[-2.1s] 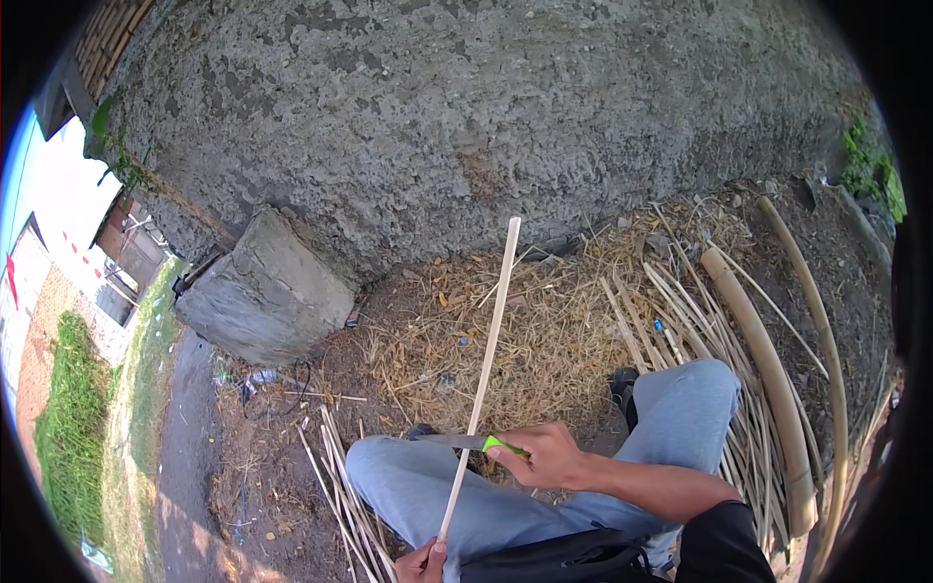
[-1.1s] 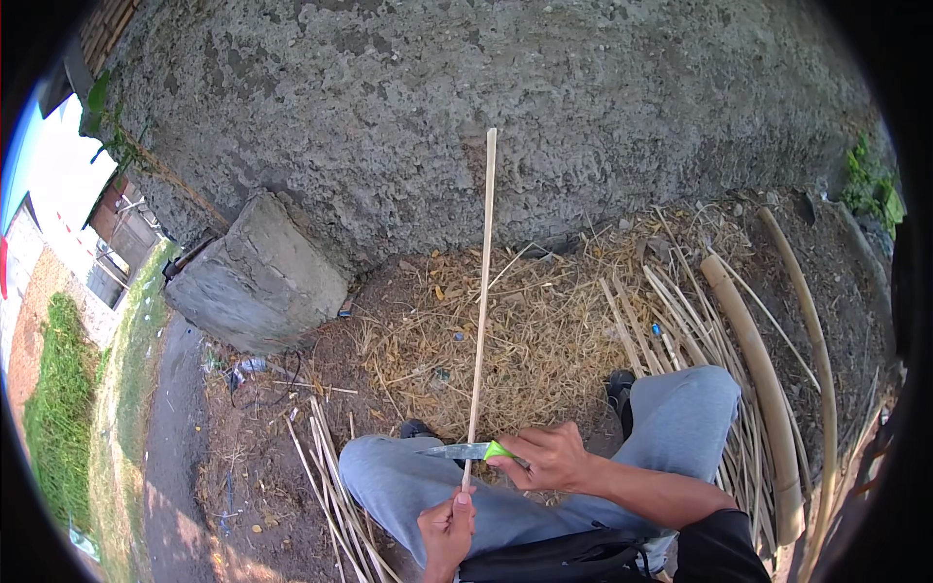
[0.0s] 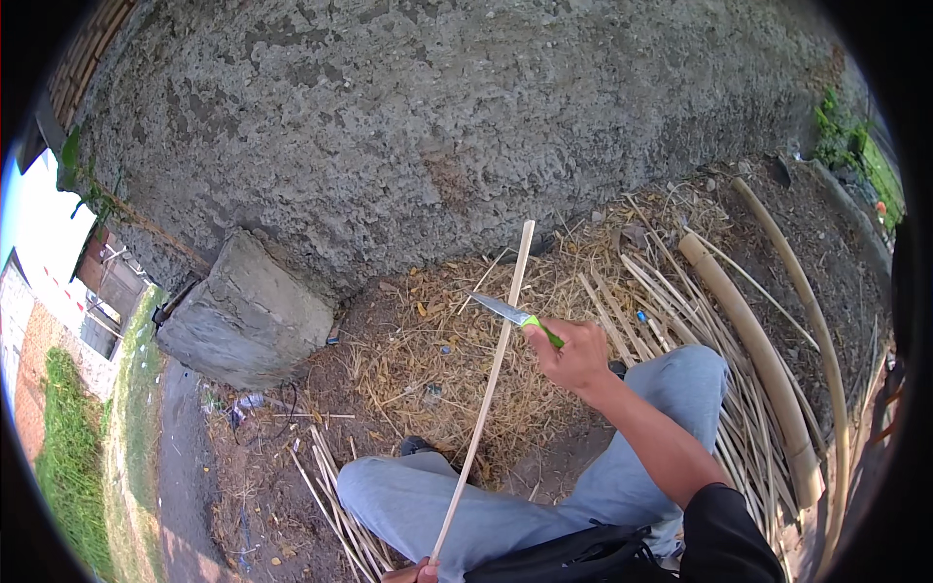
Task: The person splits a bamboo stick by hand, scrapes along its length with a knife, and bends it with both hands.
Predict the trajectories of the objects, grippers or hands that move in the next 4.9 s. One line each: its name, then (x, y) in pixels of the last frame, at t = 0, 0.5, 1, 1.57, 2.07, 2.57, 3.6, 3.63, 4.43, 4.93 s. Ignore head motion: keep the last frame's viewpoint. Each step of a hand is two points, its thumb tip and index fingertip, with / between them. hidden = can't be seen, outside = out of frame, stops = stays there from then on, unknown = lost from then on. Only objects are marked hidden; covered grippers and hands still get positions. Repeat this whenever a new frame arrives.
flat bamboo strip: (490, 394) (484, 441) (412, 434) (447, 430) (487, 441) (490, 433) (476, 400) (477, 400) (469, 438) (456, 453)
green-handled knife: (526, 319) (527, 340) (527, 355) (546, 323) (564, 311) (577, 303) (536, 326) (524, 342) (501, 373) (537, 335)
left hand: (429, 566)/(429, 581) outside outside/(397, 581) (415, 579)/(406, 575) (417, 582)/(406, 579) (412, 567)/(400, 558) (456, 498)/(448, 487) (456, 499)/(450, 489) (449, 532)/(444, 516) (438, 546)/(439, 533)
right hand: (531, 329)/(539, 329) (570, 301)/(576, 313) (540, 377)/(550, 369) (547, 335)/(553, 342) (538, 330)/(532, 339) (543, 322)/(537, 329) (537, 346)/(543, 330) (529, 360)/(535, 342) (509, 379)/(518, 370) (538, 341)/(539, 353)

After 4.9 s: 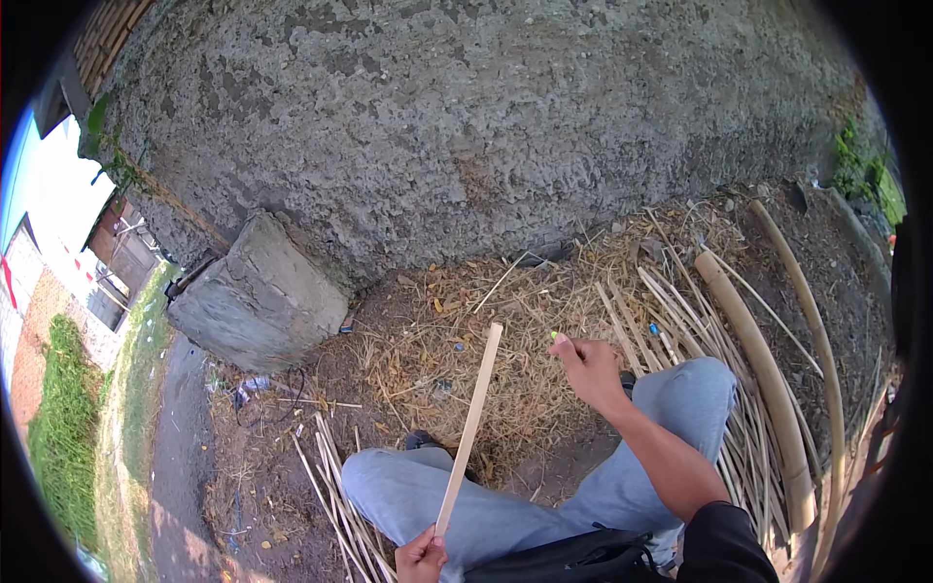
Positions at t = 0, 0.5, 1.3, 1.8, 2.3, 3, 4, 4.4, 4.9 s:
flat bamboo strip: (465, 449) (481, 439) (465, 464) (466, 448) (394, 445) (372, 197) (489, 148) (483, 314) (481, 373)
green-handled knife: (555, 337) (506, 407) (532, 354) (548, 331) (579, 328) (524, 371) (557, 346) (581, 320) (520, 390)
left hand: (438, 540)/(441, 528) (461, 526)/(458, 512) (442, 554)/(451, 554) (445, 541)/(450, 529) (363, 492)/(364, 474) (474, 324)/(477, 325) (443, 256)/(451, 245) (447, 380)/(450, 386) (449, 443)/(464, 449)
right hand: (556, 343)/(556, 355) (508, 418)/(519, 404) (539, 360)/(545, 361) (555, 341)/(558, 358) (553, 347)/(566, 347) (514, 387)/(523, 364) (543, 362)/(550, 355) (582, 334)/(573, 318) (520, 400)/(533, 394)

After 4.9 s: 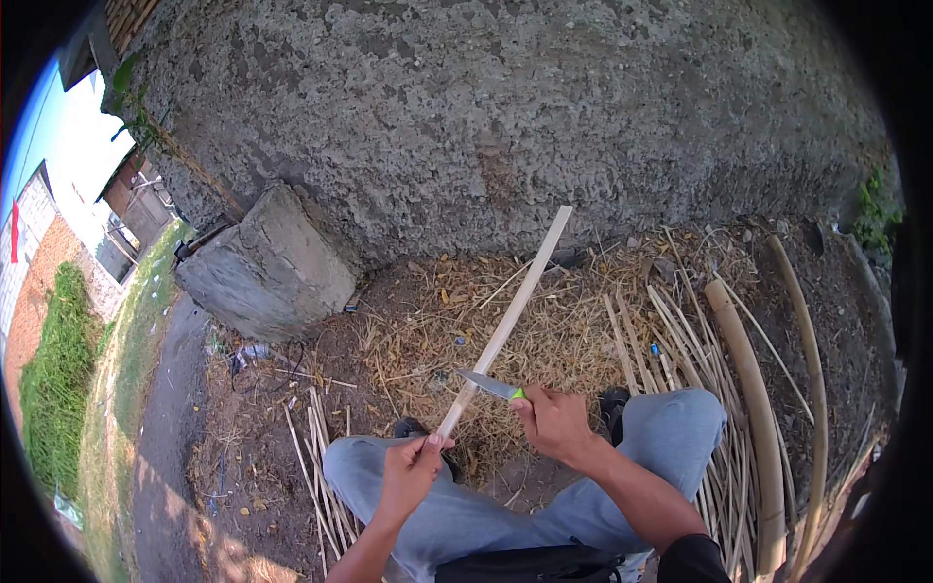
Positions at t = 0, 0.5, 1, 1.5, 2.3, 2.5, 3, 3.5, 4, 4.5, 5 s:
flat bamboo strip: (478, 372) (461, 424) (478, 446) (465, 422) (463, 419) (457, 424) (462, 446) (423, 439) (451, 432) (463, 415) (455, 401)
green-handled knife: (515, 394) (487, 427) (523, 372) (487, 426) (494, 405) (497, 393) (524, 356) (538, 352) (551, 349) (481, 442) (471, 443)
left hand: (437, 436)/(451, 443) (437, 467)/(445, 490) (443, 497)/(450, 518) (441, 486)/(448, 509) (426, 504)/(432, 527) (421, 512)/(430, 533) (415, 530)/(424, 544) (393, 531)/(397, 539) (412, 513)/(422, 514) (433, 501)/(440, 500) (428, 486)/(444, 496)
right hand: (513, 404)/(526, 400) (489, 436)/(508, 427) (516, 394)/(530, 397) (486, 439)/(497, 428) (500, 403)/(509, 400) (497, 409)/(507, 402) (516, 377)/(523, 375) (557, 343)/(546, 364) (550, 350)/(532, 368) (484, 454)/(486, 447) (472, 453)/(482, 441)

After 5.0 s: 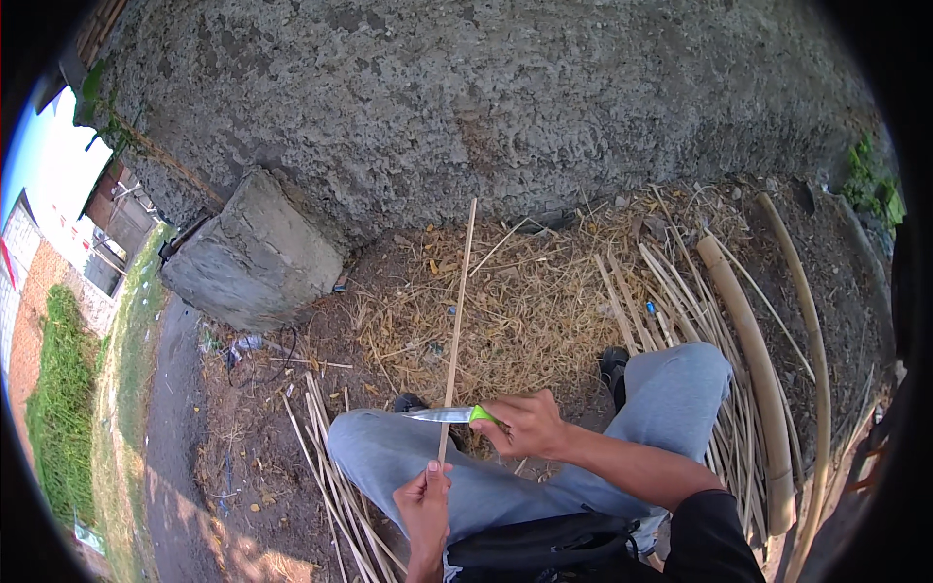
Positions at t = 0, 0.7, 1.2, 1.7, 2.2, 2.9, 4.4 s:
flat bamboo strip: (452, 372) (452, 379) (471, 394) (461, 421) (394, 443) (422, 408) (471, 293)
green-handled knife: (472, 414) (476, 393) (507, 341) (516, 321) (520, 323) (527, 327) (677, 264)
left hand: (432, 463)/(450, 472) (432, 471)/(447, 480) (435, 497)/(443, 512) (421, 518)/(427, 538) (365, 544)/(379, 556) (400, 509)/(413, 505) (438, 313)/(429, 296)
right hand: (474, 424)/(483, 411) (473, 407)/(486, 394) (503, 355)/(514, 353) (513, 330)/(522, 334) (546, 324)/(563, 336) (527, 334)/(534, 343) (652, 251)/(646, 252)

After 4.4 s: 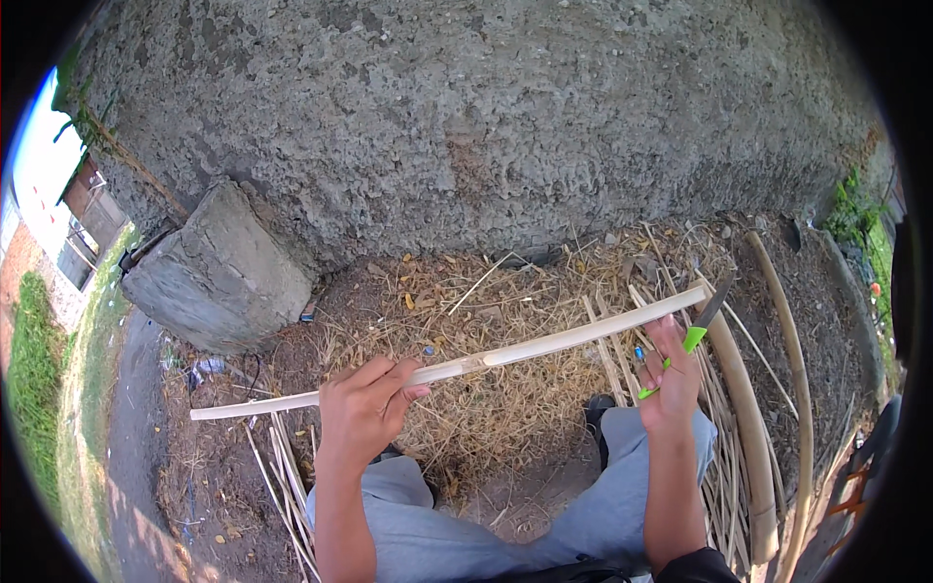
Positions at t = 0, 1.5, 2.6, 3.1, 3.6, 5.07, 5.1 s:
flat bamboo strip: (466, 364) (474, 348) (495, 359) (488, 359) (487, 366) (473, 378) (473, 378)
green-handled knife: (695, 332) (670, 344) (717, 342) (711, 342) (712, 342) (699, 351) (698, 350)
left hand: (427, 389)/(417, 367) (421, 371)/(408, 345) (411, 385)/(396, 355) (410, 384)/(398, 355) (409, 386)/(406, 364) (431, 404)/(413, 377) (434, 401)/(415, 371)
right hand: (671, 319)/(660, 315) (641, 348)/(627, 343) (700, 337)/(684, 326) (698, 335)/(681, 330) (703, 335)/(682, 329) (698, 329)/(682, 347) (697, 330)/(682, 348)

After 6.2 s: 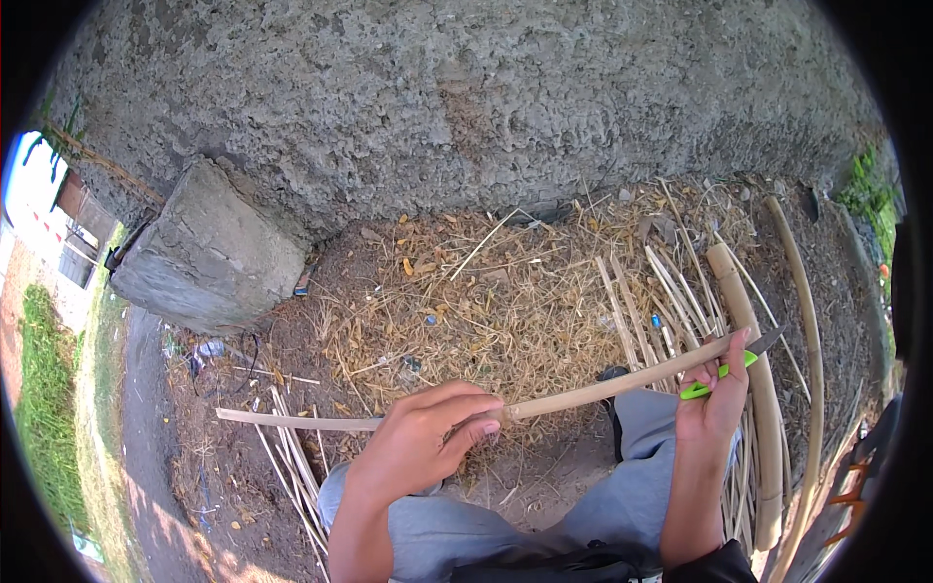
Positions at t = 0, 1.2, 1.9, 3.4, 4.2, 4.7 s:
flat bamboo strip: (503, 414) (494, 416) (497, 405) (470, 427) (488, 436) (475, 485)
green-handled knife: (744, 357) (744, 357) (745, 358) (499, 477) (530, 439) (554, 387)
left hand: (497, 430)/(500, 408) (465, 379)/(454, 391) (516, 419)/(499, 359) (453, 499)/(449, 487) (468, 523)/(465, 505) (452, 568)/(448, 549)
right hand: (746, 328)/(727, 340) (747, 331)/(732, 333) (752, 331)/(734, 336) (490, 497)/(501, 474) (519, 454)/(535, 440) (545, 406)/(557, 404)

